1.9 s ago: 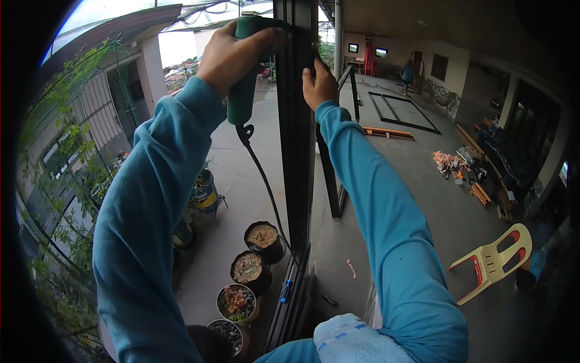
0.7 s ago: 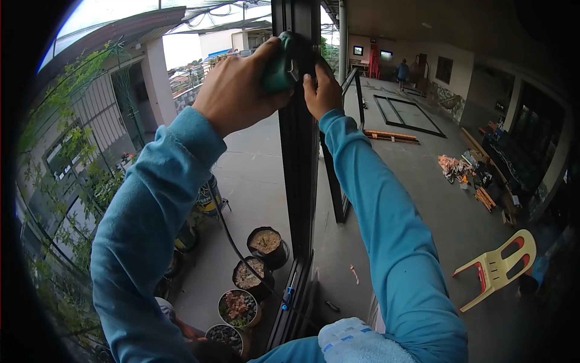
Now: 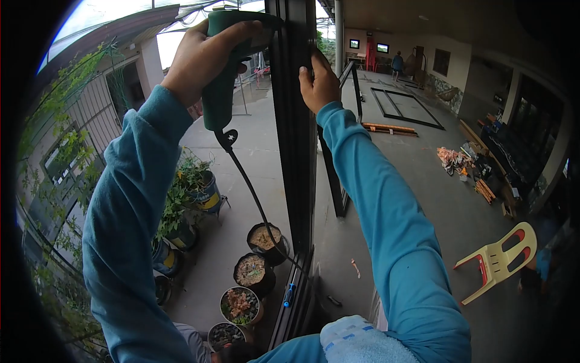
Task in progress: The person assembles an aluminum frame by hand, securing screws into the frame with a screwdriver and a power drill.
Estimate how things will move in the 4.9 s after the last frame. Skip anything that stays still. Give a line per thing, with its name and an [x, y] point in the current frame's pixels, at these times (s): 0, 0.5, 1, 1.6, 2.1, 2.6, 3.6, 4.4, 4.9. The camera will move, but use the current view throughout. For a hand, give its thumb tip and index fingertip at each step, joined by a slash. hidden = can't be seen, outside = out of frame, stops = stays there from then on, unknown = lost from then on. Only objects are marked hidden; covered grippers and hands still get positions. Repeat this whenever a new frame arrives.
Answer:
green corded power drill: [223, 57] [227, 55] [216, 63] [343, 288] [347, 344] [342, 338] [328, 322] stops
blue and black screwdriver: [291, 288] [291, 288] [291, 288] [286, 284] [283, 283] [283, 341] [350, 316] [323, 323] [332, 289]
left hand: [260, 29]/[243, 31] [262, 25]/[244, 28] [241, 24]/[230, 35] [294, 296]/[289, 285] [282, 294]/[279, 295] [291, 348]/[287, 345] outside [289, 331]/[286, 331] [307, 282]/[309, 280]
right hand: [305, 67]/[312, 46] [305, 66]/[312, 47] [303, 66]/[317, 43] [343, 289]/[343, 277] [339, 347]/[345, 338] [345, 356]/[346, 353] [335, 313]/[338, 313] [323, 324]/[319, 320] [340, 291]/[335, 286]

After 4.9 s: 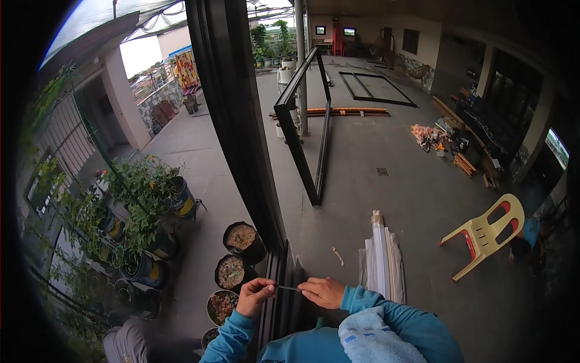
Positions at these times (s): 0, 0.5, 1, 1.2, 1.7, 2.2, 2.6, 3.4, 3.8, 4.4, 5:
blue and black screwdriver: [300, 289] [285, 298] [238, 304] [233, 301] [247, 299] [250, 302] [255, 299] [239, 277] [197, 241] [122, 60] [146, 44]
small dark screw: hidden hidden hidden hidden hidden [245, 264] [263, 256] [266, 231] [224, 189] [187, 29] [193, 27]
left hand: [269, 286]/[272, 283] [252, 285]/[256, 283] [225, 265]/[228, 263] [228, 263]/[231, 261] [242, 261]/[244, 260] [249, 293]/[263, 291] [257, 320]/[252, 307] [236, 297]/[234, 284] [201, 265]/[195, 255] [118, 67]/[115, 72] [136, 50]/[131, 58]
right hand: [305, 293]/[300, 287] [286, 297]/[283, 303] [241, 294]/[237, 300] [248, 251]/[245, 252] [238, 250]/[237, 252] [238, 261]/[243, 262] [262, 250]/[261, 249] [267, 223]/[265, 223] [228, 179]/[219, 180] [193, 24]/[186, 20] [198, 21]/[196, 18]

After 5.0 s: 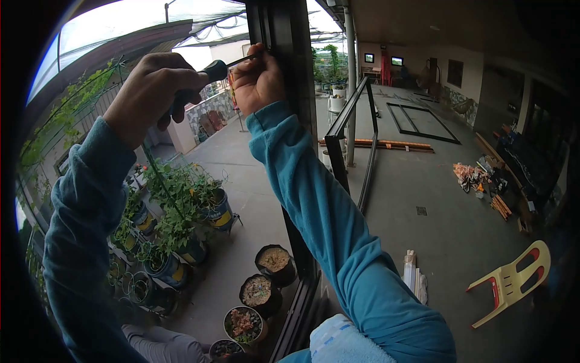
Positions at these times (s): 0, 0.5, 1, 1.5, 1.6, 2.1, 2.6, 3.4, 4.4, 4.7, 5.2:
blue and black screwdriver: [214, 72] [216, 65] [220, 59] [224, 56] [228, 57] [209, 61] hidden hidden [219, 61] [216, 62] [208, 76]
left hand: [201, 74]/[195, 82] [203, 64]/[197, 74] [205, 60]/[203, 67] [210, 57]/[200, 63] [218, 57]/[207, 56] [210, 42]/[208, 27] [199, 82]/[214, 65] [205, 86]/[203, 68] [207, 53]/[204, 67] [226, 47]/[227, 50] [197, 101]/[190, 83]
right hand: [264, 48]/[262, 45] [265, 47]/[263, 44] [263, 47]/[262, 43] [265, 47]/[263, 42] [266, 46]/[261, 41] [227, 42]/[227, 69] [231, 44]/[219, 65] [225, 49]/[215, 62] [291, 79]/[299, 51] stops

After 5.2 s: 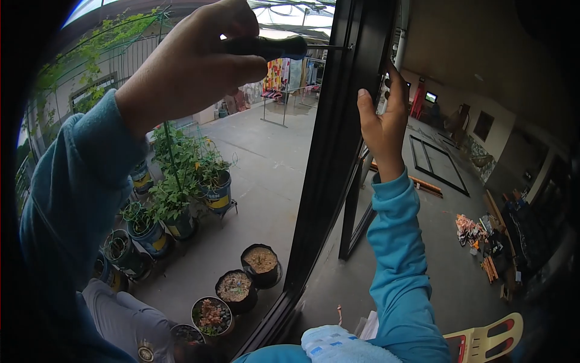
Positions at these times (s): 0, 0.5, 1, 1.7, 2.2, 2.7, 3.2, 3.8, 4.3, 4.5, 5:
blue and black screwdriver: [286, 48] [289, 57] [292, 71] [284, 63] [274, 42] [284, 44] [284, 46] [291, 58] [292, 59] [295, 57] [295, 45]
left hand: [257, 76]/[257, 47] [245, 41]/[256, 55] [257, 56]/[263, 74] [230, 42]/[237, 66] [233, 21]/[236, 51] [241, 16]/[248, 50] [246, 31]/[244, 60] [246, 41]/[237, 48] [247, 38]/[253, 86] [279, 38]/[258, 35] [269, 65]/[267, 34]
right hand: [364, 91]/[385, 67] [326, 49]/[305, 60] [335, 46]/[321, 53] [337, 42]/[326, 41] [339, 42]/[329, 37] [342, 47]/[335, 39] [338, 47]/[333, 38] [339, 53]/[335, 43] [340, 48]/[336, 46] [342, 46]/[337, 43] [338, 47]/[336, 37]

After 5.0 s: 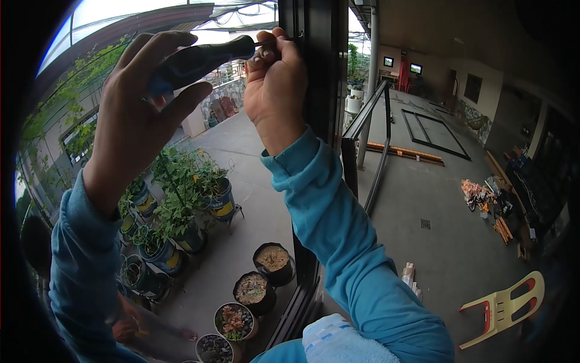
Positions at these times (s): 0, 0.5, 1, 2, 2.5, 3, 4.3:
blue and black screwdriver: [235, 49] [236, 66] [242, 71] [244, 66] [240, 60] [247, 72] [327, 306]
left hand: [207, 77]/[202, 49] [206, 105]/[198, 77] [215, 120]/[211, 80] [220, 102]/[192, 80] [203, 90]/[185, 74] [198, 91]/[213, 115] [296, 34]/[298, 25]
right hand: [283, 38]/[279, 29] [285, 39]/[282, 26] [287, 48]/[283, 32] [293, 39]/[288, 30] [293, 38]/[287, 28] [290, 34]/[289, 23] [339, 325]/[330, 300]

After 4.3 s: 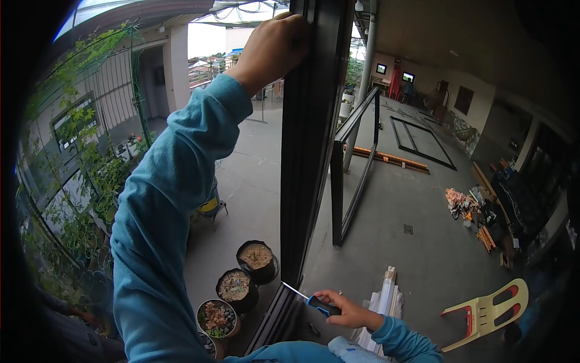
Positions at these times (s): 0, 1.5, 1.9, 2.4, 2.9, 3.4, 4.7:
blue and black screwdriver: [314, 301] [246, 28] [226, 37] [225, 48] hidden hidden [272, 23]
left hand: [304, 36]/[306, 28] [295, 33]/[294, 18] [296, 38]/[297, 12] [304, 43]/[306, 31] [306, 41]/[307, 30] [292, 47]/[295, 43] [298, 39]/[309, 32]
right hand: [326, 320]/[317, 296] [277, 22]/[280, 4] [242, 32]/[240, 7] [262, 24]/outside outside [133, 56]/[193, 6] [327, 50]/[349, 38]

